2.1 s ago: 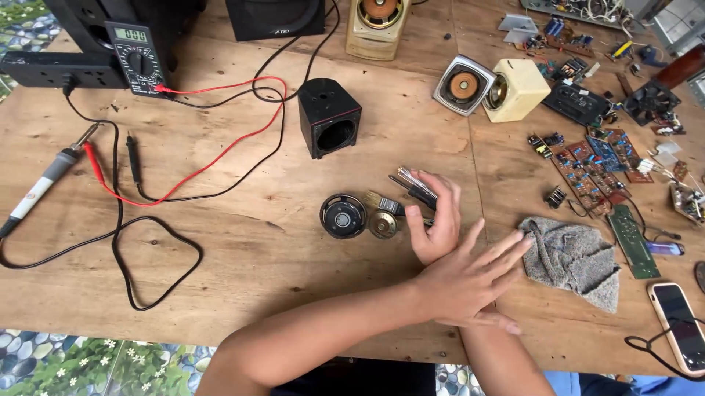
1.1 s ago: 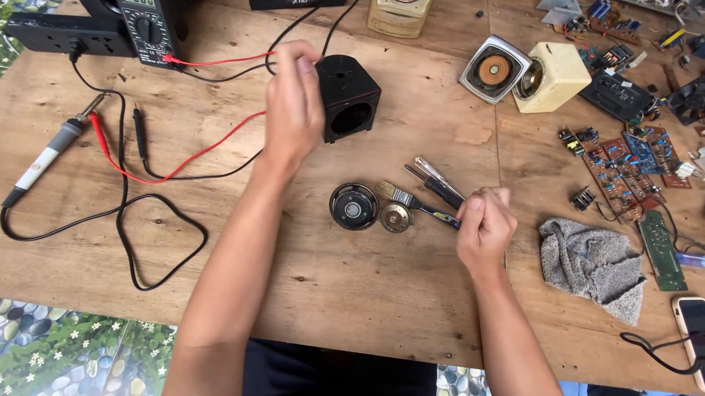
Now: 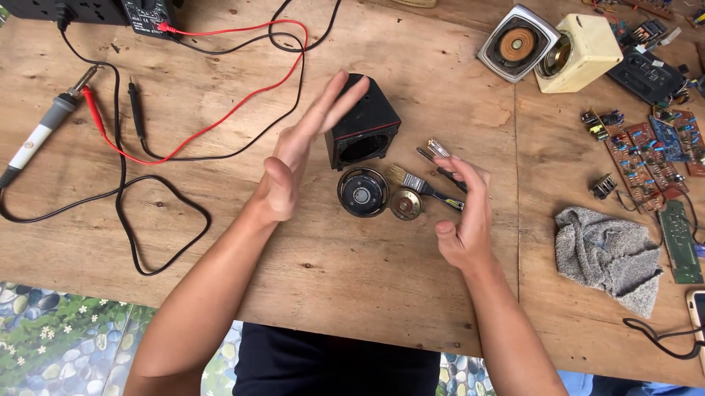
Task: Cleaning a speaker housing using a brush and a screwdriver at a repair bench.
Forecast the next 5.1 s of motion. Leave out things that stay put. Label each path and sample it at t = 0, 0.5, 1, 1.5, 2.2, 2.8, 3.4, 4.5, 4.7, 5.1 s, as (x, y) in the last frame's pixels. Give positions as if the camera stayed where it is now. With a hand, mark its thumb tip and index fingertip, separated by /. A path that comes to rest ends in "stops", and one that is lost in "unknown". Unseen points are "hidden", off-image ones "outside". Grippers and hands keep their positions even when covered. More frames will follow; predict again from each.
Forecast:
black speaker housing with red trim: (362, 123) (349, 111) (349, 111) (350, 122) (354, 122) (360, 120) stops
round black speaker driver frame: (362, 192) (362, 192) (362, 192) (362, 192) (362, 192) (362, 192) (373, 202) (391, 217) stops
small brass-coloured speaker disc: (405, 205) (405, 205) (405, 205) (405, 205) (373, 198) (365, 195) (373, 202) (392, 218) stops
left hand: (274, 165)/(341, 74) (370, 267)/(405, 129) (359, 159)/(331, 69) (350, 164)/(328, 86) (361, 165)/(335, 89) (363, 167)/(338, 83) (385, 220)/(380, 169) (391, 236)/(392, 203) stops
right hand: (443, 226)/(453, 160) (390, 332)/(362, 221) (372, 220)/(390, 156) (390, 237)/(399, 166) (361, 222)/(391, 168) (361, 208)/(392, 147) (363, 231)/(388, 165) (398, 241)/(406, 176) (433, 187)/(433, 171) (436, 198)/(438, 185)

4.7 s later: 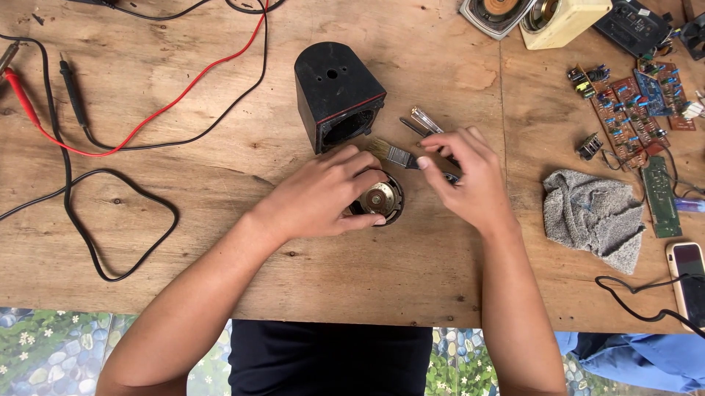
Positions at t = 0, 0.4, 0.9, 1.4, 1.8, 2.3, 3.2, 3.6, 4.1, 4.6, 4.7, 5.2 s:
round black speaker driver frame: (377, 198) (376, 198) (375, 200) (376, 201) (376, 199) (375, 199) (382, 202) (394, 197) (400, 198) (400, 197) (397, 198) (390, 215)
small brass-coloured speaker disc: (378, 199) (377, 199) (373, 200) (377, 201) (377, 199) (375, 200) (383, 200) hidden hidden hidden hidden (390, 214)
paintbrush with black handle: (412, 161) (413, 161) (411, 195) (418, 169) (421, 186) stops
black-handled screwdriver: (419, 130) (419, 130) (419, 130) (419, 130) (419, 130) (439, 155) (442, 178) (448, 175) (437, 162) (441, 161) (444, 165) (449, 179)
left hand: (380, 219)/(376, 183) (377, 221)/(375, 183) (376, 258)/(370, 176) (388, 228)/(367, 185) (374, 222)/(368, 187) (373, 225)/(371, 184) (396, 221)/(380, 187) (401, 211)/(378, 191) (401, 210)/(381, 199) (400, 213)/(378, 197) (410, 221)/(378, 196) (394, 245)/(405, 187)
right hand: (419, 163)/(419, 145) (422, 174)/(424, 159) (422, 189)/(437, 195) (423, 170)/(430, 171) (451, 142)/(461, 135) (443, 160)/(451, 147) (451, 139)/(446, 138) (453, 129)/(439, 141) (440, 117)/(432, 130) (436, 116)/(429, 131) (442, 121)/(434, 134) (448, 145)/(442, 150)

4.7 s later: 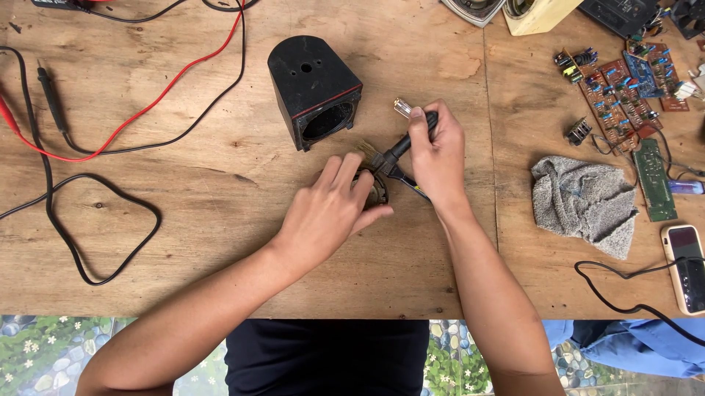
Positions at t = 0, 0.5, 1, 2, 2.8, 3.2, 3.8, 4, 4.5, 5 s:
black speaker housing with red trim: (314, 91) (314, 91) (314, 91) (314, 91) (314, 91) (314, 91) (314, 91) (314, 91) (315, 88) (304, 103)
round black speaker driver frame: (377, 190) (369, 208) hidden hidden (376, 213) (361, 196) (361, 206) (363, 208) (366, 211) (366, 213)
small brass-coloured speaker disc: hidden (369, 207) hidden hidden hidden (360, 196) (361, 207) (364, 207) (367, 212) (366, 213)
black-handled screwdriver: (397, 151) (409, 165) (419, 171) (410, 187) (408, 186) (409, 185) (430, 154) (414, 151) (393, 156) (393, 156)
left hand: (391, 213)/(358, 189) (374, 238)/(384, 179) (418, 240)/(393, 173) (400, 208)/(397, 169) (404, 238)/(403, 158) (362, 228)/(380, 176) (367, 257)/(353, 181) (371, 249)/(361, 182) (331, 127)/(302, 68) (286, 122)/(277, 66)
right hand: (421, 110)/(414, 124) (426, 135)/(421, 140) (410, 163)/(410, 155) (422, 154)/(439, 188) (428, 160)/(438, 191) (429, 157)/(439, 191) (439, 145)/(448, 159) (424, 153)/(432, 148) (399, 187)/(406, 156) (359, 248)/(361, 191)

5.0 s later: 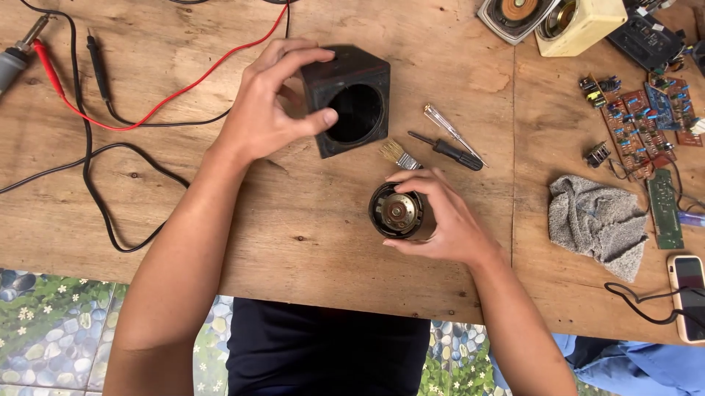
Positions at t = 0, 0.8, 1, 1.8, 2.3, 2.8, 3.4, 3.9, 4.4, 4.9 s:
black speaker housing with red trim: (347, 100) (338, 165) (339, 166) (339, 159) (352, 155) (351, 160) (345, 98) (331, 61) (376, 96) (357, 91)
round black speaker driver frame: (398, 211) (352, 155) (350, 155) (361, 148) (505, 112) stops
small brass-coloured speaker disc: (398, 211) (354, 154) (354, 156) (370, 145) (507, 111) stops
paintbrush with black handle: (410, 164) (410, 164) (410, 164) (410, 164) (410, 164) (425, 178) (404, 119) (417, 70) (432, 83) (442, 84)
left hand: (336, 115)/(335, 61) (328, 106)/(330, 141) (326, 105)/(350, 130) (319, 104)/(350, 122) (319, 104)/(341, 131) (336, 117)/(361, 105) (331, 88)/(311, 54) (311, 65)/(282, 55) (341, 105)/(319, 45) (364, 116)/(307, 37)
right hand: (386, 244)/(396, 189) (331, 193)/(372, 92) (332, 192)/(372, 94) (340, 178)/(411, 91) (481, 117)/(549, 86) (436, 196)/(446, 187) (430, 141)/(436, 147) (421, 107)/(425, 119) (447, 108)/(438, 127) (450, 116)/(431, 129)

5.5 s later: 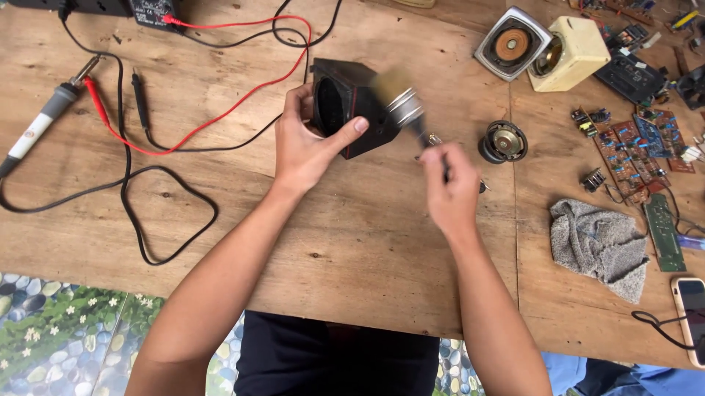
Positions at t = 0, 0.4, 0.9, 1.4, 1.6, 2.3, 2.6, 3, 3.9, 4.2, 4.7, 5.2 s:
black speaker housing with red trim: (355, 107) (335, 94) (368, 132) (390, 128) (384, 119) (366, 99) (375, 111) (376, 115) (367, 99) (375, 106) (377, 108) (379, 112)
paintbrush with black handle: (416, 124) (424, 119) (494, 115) (477, 126) (454, 114) (426, 134) (434, 120) (414, 132) (433, 132) (443, 125) (450, 117) (455, 122)
left hand: (368, 121)/(322, 87) (335, 96)/(300, 85) (375, 176)/(363, 82) (407, 183)/(367, 95) (388, 174)/(358, 90) (360, 149)/(349, 72) (360, 156)/(361, 85) (359, 161)/(368, 89) (356, 144)/(357, 80) (361, 150)/(363, 85) (359, 157)/(370, 87) (361, 157)/(374, 90)
right hand: (429, 144)/(424, 159) (426, 153)/(424, 161) (462, 145)/(450, 144) (427, 147)/(430, 155) (448, 148)/(427, 161) (452, 144)/(446, 169) (447, 143)/(439, 163) (435, 145)/(428, 162) (447, 147)/(445, 171) (458, 138)/(448, 162) (461, 135)/(447, 156) (463, 137)/(452, 161)

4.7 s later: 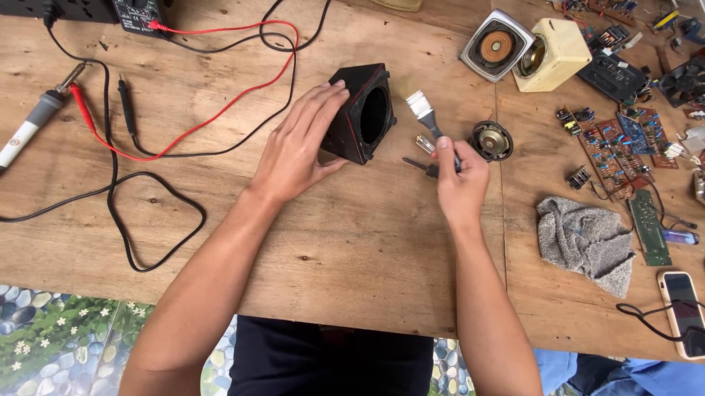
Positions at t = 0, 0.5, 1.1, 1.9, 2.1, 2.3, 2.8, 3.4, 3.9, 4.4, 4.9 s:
black speaker housing with red trim: (358, 112) (361, 117) (363, 123) (361, 119) (362, 124) (364, 124) (357, 115) (342, 91) stops
paintbrush with black handle: (428, 120) (434, 124) (424, 132) (420, 128) (414, 131) (408, 132) (391, 149) (405, 145) (413, 133) (408, 141) (414, 130)
left hand: (343, 161)/(349, 91) (345, 161)/(354, 95) (345, 168)/(358, 102) (345, 165)/(354, 98) (347, 168)/(356, 100) (348, 169)/(358, 102) (343, 162)/(347, 91) (341, 140)/(320, 76) (341, 129)/(317, 76) stops
right hand: (442, 137)/(430, 158) (445, 139)/(435, 163) (442, 144)/(442, 174) (440, 145)/(431, 176) (437, 149)/(424, 172) (432, 150)/(418, 175) (408, 159)/(402, 186) (419, 159)/(416, 161) (422, 155)/(416, 161) (422, 152)/(415, 166) (427, 148)/(418, 160)

